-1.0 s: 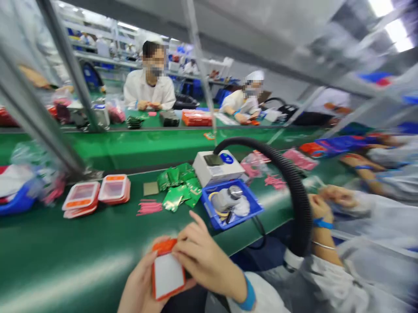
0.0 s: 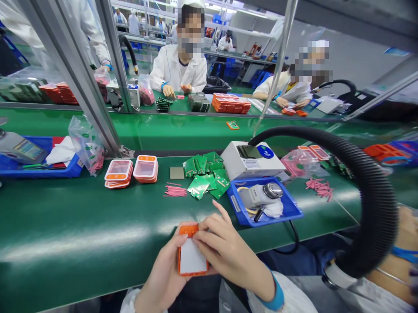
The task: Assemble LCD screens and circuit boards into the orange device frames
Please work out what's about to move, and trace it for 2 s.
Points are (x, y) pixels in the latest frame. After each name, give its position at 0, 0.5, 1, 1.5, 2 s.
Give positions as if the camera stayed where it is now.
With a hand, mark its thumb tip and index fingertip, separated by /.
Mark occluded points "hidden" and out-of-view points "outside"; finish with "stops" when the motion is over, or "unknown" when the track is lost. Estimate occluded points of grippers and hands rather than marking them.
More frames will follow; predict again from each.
left hand: (190, 232)/(196, 226) (195, 233)/(190, 220) (193, 232)/(188, 220) (191, 232)/(187, 219) (199, 237)/(191, 221)
right hand: (199, 238)/(196, 244) (197, 235)/(198, 240) (206, 237)/(204, 241) (201, 245)/(199, 237) (205, 238)/(207, 246)

